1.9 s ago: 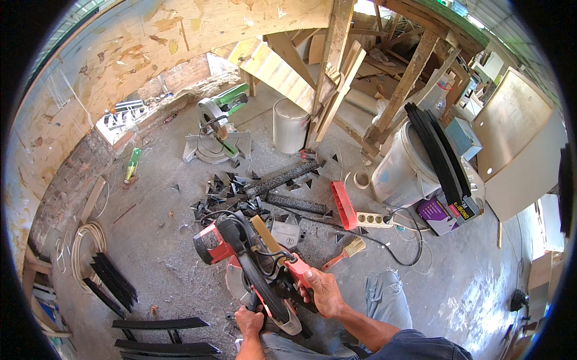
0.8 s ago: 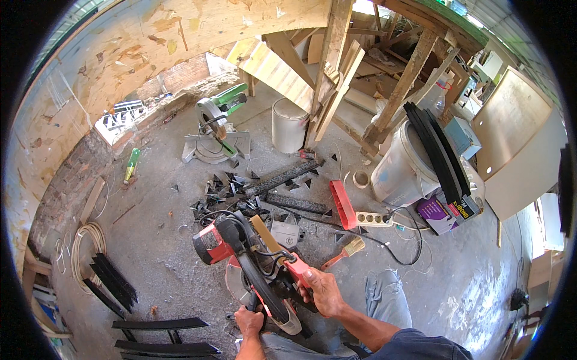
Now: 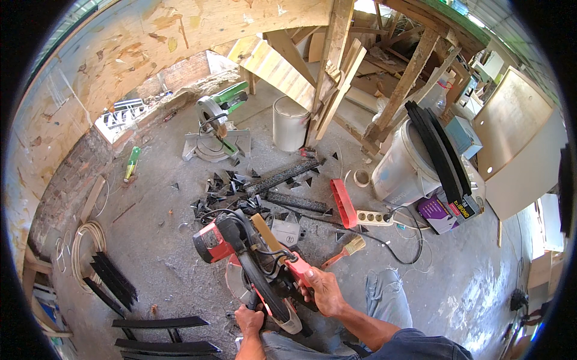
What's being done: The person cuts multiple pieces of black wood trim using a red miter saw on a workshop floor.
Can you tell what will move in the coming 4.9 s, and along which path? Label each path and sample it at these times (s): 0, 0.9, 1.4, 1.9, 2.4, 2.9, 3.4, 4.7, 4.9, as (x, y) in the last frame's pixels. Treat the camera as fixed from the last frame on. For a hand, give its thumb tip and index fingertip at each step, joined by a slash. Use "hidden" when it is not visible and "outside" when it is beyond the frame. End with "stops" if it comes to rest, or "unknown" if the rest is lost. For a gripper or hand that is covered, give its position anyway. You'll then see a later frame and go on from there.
right hand: (309, 269)/(301, 284) (310, 269)/(302, 285) (311, 270)/(302, 286) (311, 272)/(302, 286) (312, 273)/(302, 286) (313, 275)/(303, 288) stops

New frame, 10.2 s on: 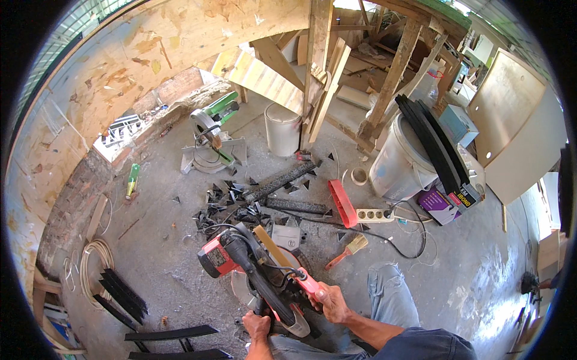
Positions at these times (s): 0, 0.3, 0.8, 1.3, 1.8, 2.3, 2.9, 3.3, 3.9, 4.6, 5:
red miter saw: (260, 276) (260, 276) (260, 276) (260, 276) (262, 276) (261, 276) (262, 276) (262, 276) (262, 277) (267, 282) (273, 283)
black trim strip: (261, 308) (261, 308) (260, 308) (259, 308) (260, 308) (259, 307) (258, 307) (257, 308) (256, 309) (260, 329) (258, 330)
left hand: (262, 318)/(257, 316) (262, 318)/(258, 316) (264, 315)/(257, 316) (264, 316)/(257, 316) (265, 315)/(258, 315) (265, 313)/(256, 316) (265, 313)/(257, 317) (264, 314)/(255, 316) (262, 314)/(254, 316) (256, 309)/(251, 310) (258, 303)/(249, 303)
right hand: (318, 288)/(313, 299) (319, 289)/(313, 299) (318, 289)/(313, 300) (319, 290)/(313, 300) (320, 290)/(314, 300) (319, 291)/(313, 301) (320, 293)/(313, 301) (320, 297)/(312, 303) (320, 297)/(313, 303) (305, 300)/(308, 287) (284, 275)/(292, 264)

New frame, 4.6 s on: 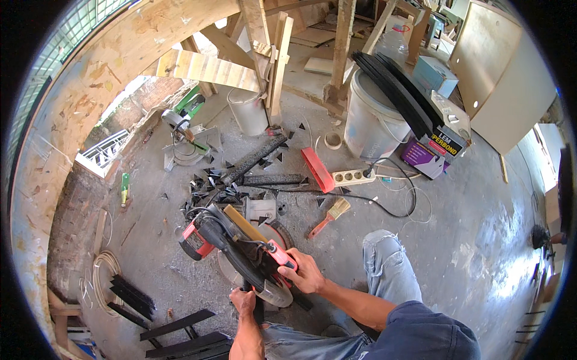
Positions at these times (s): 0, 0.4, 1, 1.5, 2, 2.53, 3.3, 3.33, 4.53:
red miter saw: (240, 255) (241, 254) (230, 244) (232, 240) (224, 238) stops
black trim strip: (256, 308) (256, 311) (254, 308) (257, 326) outside outside outside outside (180, 342)
left hand: (249, 289)/(245, 290) (250, 282)/(242, 283) (255, 322)/(247, 322) (266, 351)/(262, 347) outside outside outside outside (181, 333)/(186, 336)
right hand: (279, 270)/(283, 256) (247, 244)/(260, 234) (206, 194)/(214, 194) (206, 180)/(217, 180) (203, 172)/(216, 182) (207, 170)/(223, 183) (208, 168)/(223, 179) (208, 168)/(224, 180) (210, 171)/(231, 185)

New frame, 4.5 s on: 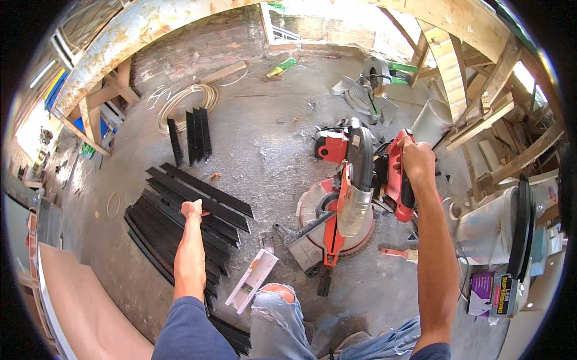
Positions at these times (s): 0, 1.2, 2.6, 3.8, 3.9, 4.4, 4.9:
black trim strip: hidden hidden (131, 256) (140, 261) (136, 262) (181, 227) (271, 256)
left hand: (201, 199)/(201, 204) (177, 273)/(169, 283) (133, 253)/(139, 260) (82, 268)/(91, 224) (78, 270)/(88, 222) (193, 278)/(184, 261) (241, 288)/(237, 274)
right hand: (404, 132)/(402, 157) (410, 137)/(405, 151) (407, 130)/(405, 143) (403, 136)/(400, 154) (402, 133)/(399, 155) (395, 131)/(394, 145) (394, 123)/(392, 124)

